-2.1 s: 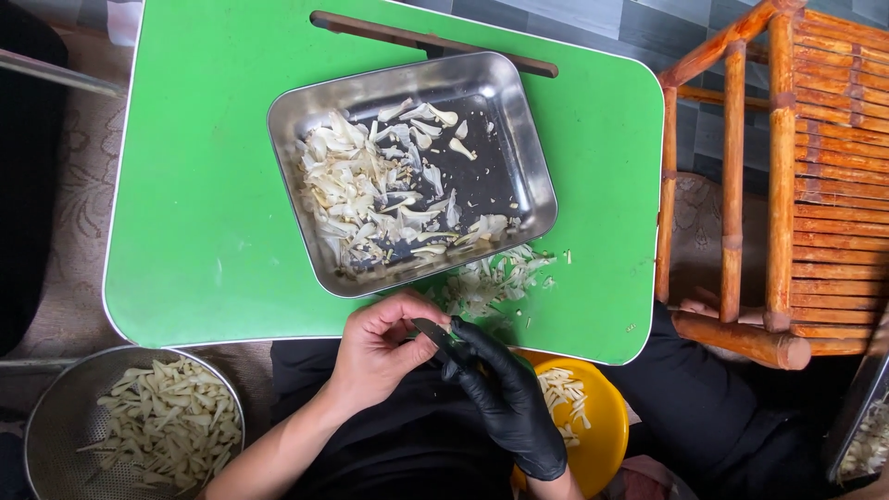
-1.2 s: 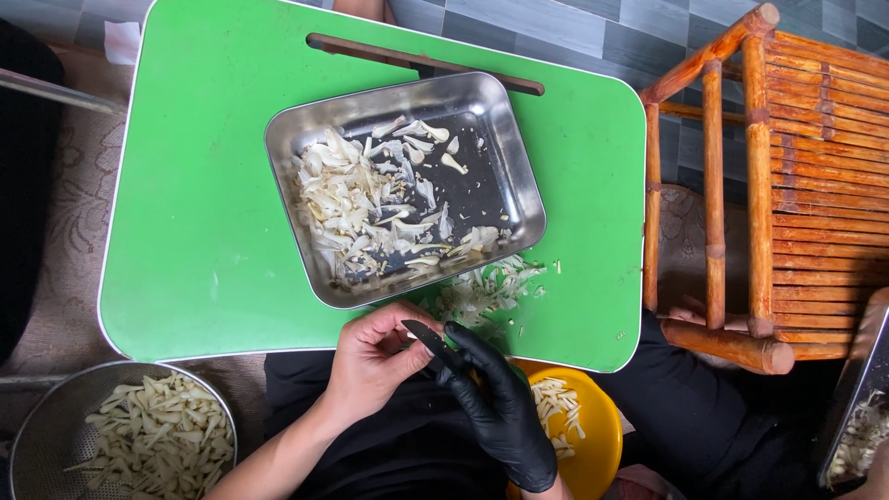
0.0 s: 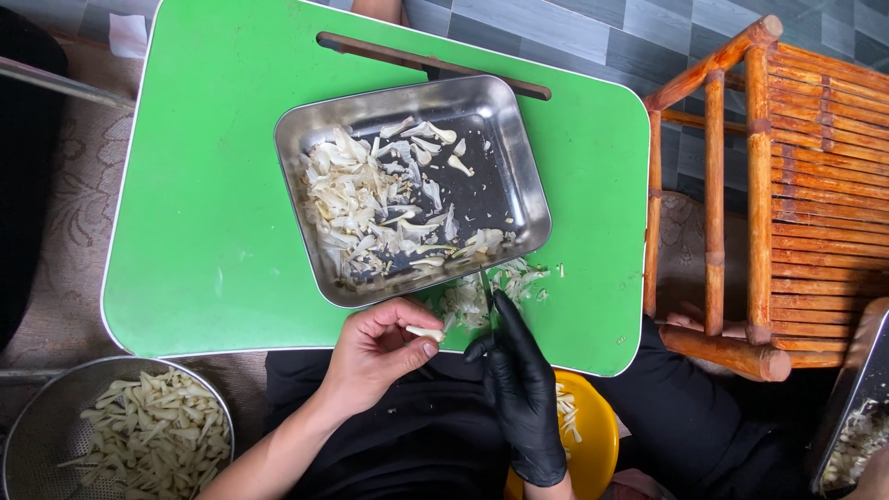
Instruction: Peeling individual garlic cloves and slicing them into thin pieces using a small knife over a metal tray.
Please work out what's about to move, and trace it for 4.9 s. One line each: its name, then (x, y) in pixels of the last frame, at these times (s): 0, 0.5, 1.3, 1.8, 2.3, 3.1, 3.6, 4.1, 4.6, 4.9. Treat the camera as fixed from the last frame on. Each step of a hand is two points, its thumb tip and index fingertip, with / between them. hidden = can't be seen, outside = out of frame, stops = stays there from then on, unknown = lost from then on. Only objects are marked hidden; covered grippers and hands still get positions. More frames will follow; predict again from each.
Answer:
small knife with yellow handle: (493, 326) (457, 366) (462, 368) (460, 359) (478, 338) (546, 334) (542, 329) (469, 359) (446, 356) (441, 350)
left hand: (435, 351)/(438, 331) (434, 345)/(439, 328) (445, 357)/(442, 344) (444, 356)/(444, 346) (439, 354)/(441, 343) (380, 321)/(387, 316) (296, 215)/(305, 207) (411, 346)/(404, 342) (432, 342)/(429, 334) (428, 348)/(419, 348)
right hand: (491, 350)/(499, 297) (463, 385)/(449, 335) (462, 394)/(455, 342) (457, 378)/(452, 341) (486, 362)/(485, 316) (545, 334)/(557, 281) (540, 333)/(544, 283) (479, 394)/(464, 316) (449, 377)/(447, 322) (446, 371)/(442, 320)

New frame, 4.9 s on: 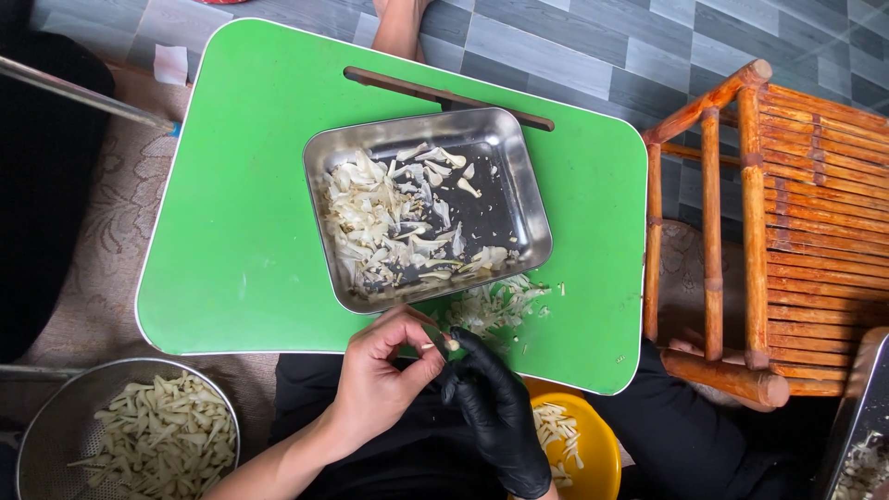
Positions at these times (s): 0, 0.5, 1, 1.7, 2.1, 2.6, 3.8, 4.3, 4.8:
small knife with yellow handle: (453, 364) (463, 364) (540, 364) (576, 356) (536, 379) (486, 389) (471, 390) (472, 379) (505, 378)
garlic clove: hidden hidden hidden hidden (456, 299) (453, 348) (457, 360) (462, 359) (467, 359)
left hand: (442, 359)/(434, 357) (438, 345)/(443, 339) (364, 219)/(375, 209) (403, 241)/(413, 245) (446, 312)/(470, 284) (456, 354)/(461, 344) (458, 374)/(459, 357) (457, 368)/(460, 355) (463, 374)/(474, 343)
right hand: (458, 384)/(455, 335) (473, 378)/(463, 327) (549, 367)/(529, 313) (589, 355)/(564, 305) (542, 380)/(522, 332) (489, 403)/(483, 343) (477, 416)/(472, 369) (469, 400)/(470, 365) (479, 387)/(479, 367)

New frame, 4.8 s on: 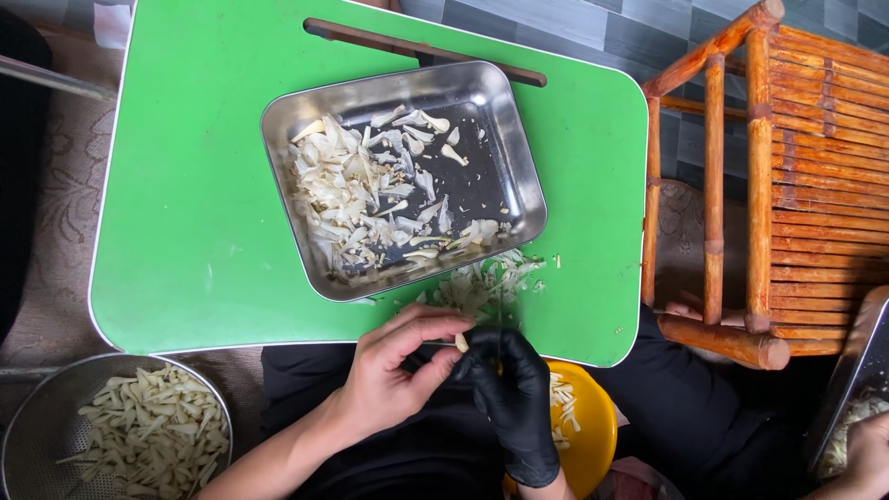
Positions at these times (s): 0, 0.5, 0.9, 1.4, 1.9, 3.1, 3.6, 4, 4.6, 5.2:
small knife with yellow handle: (500, 354) (498, 360) (495, 360) (463, 375) (463, 373) (468, 377) (448, 372) (444, 370) (486, 364) (467, 360)
garlic clove: (460, 342) (464, 341) (442, 336) (436, 337) (446, 345) (428, 345) (433, 337) (436, 344) (431, 337) (424, 336)
left hand: (455, 356)/(466, 326) (460, 361)/(469, 321) (444, 345)/(446, 338) (432, 349)/(430, 335) (435, 351)/(434, 345) (430, 351)/(416, 351) (427, 359)/(406, 358) (438, 363)/(423, 371) (427, 352)/(408, 351) (423, 345)/(412, 336)
right hand: (473, 364)/(473, 343) (464, 368)/(468, 357) (479, 370)/(471, 336) (459, 389)/(458, 341) (457, 383)/(459, 339) (475, 378)/(468, 340) (447, 394)/(447, 333) (449, 391)/(451, 346) (493, 358)/(482, 317) (473, 382)/(466, 321)

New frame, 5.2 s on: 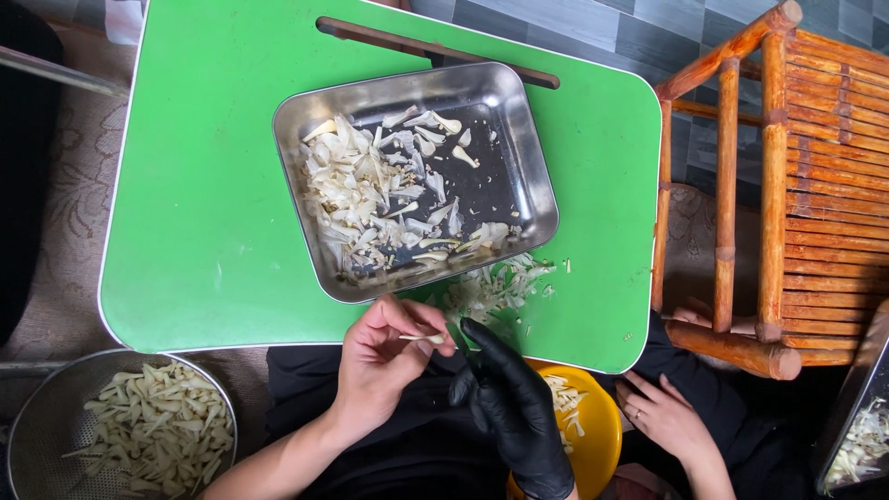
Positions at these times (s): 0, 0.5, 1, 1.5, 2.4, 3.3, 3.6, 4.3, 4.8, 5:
small knife with yellow handle: (472, 364) (467, 371) (465, 368) (542, 349) (586, 314) (572, 314) (572, 307) (568, 301) (568, 306) (557, 313)
garlic clove: (428, 339) (447, 346) hidden hidden hidden hidden hidden hidden hidden hidden
garlic clove: hidden hidden hidden hidden hidden hidden hidden (381, 153) (399, 194) (398, 206)
left hand: (428, 348)/(416, 339) (437, 365)/(447, 348) (441, 364)/(441, 357) (318, 438)/(330, 419) (376, 175)/(391, 145) (327, 141)/(352, 140) (326, 160)/(338, 157) (385, 171)/(385, 160) (397, 217)/(418, 188) (395, 221)/(425, 174)
right hand: (478, 387)/(471, 324) (470, 397)/(465, 337) (468, 393)/(457, 348) (539, 343)/(551, 283) (594, 315)/(592, 277) (582, 313)/(575, 272) (579, 309)/(574, 267) (577, 303)/(566, 264) (578, 305)/(565, 265) (560, 313)/(555, 270)

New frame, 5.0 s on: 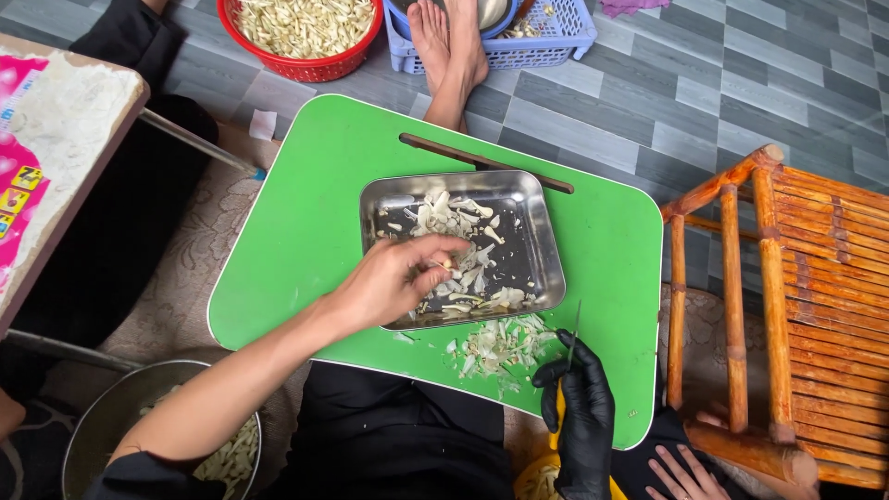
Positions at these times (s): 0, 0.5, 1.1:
small knife with yellow handle: (567, 372) (511, 324) (520, 313)
garlic clove: (446, 264) (473, 306) (488, 297)
left hand: (442, 275)/(466, 244) (477, 319)/(477, 293) (480, 295)/(478, 296)
right hand: (569, 371)/(564, 335) (480, 314)/(482, 298) (497, 299)/(497, 293)

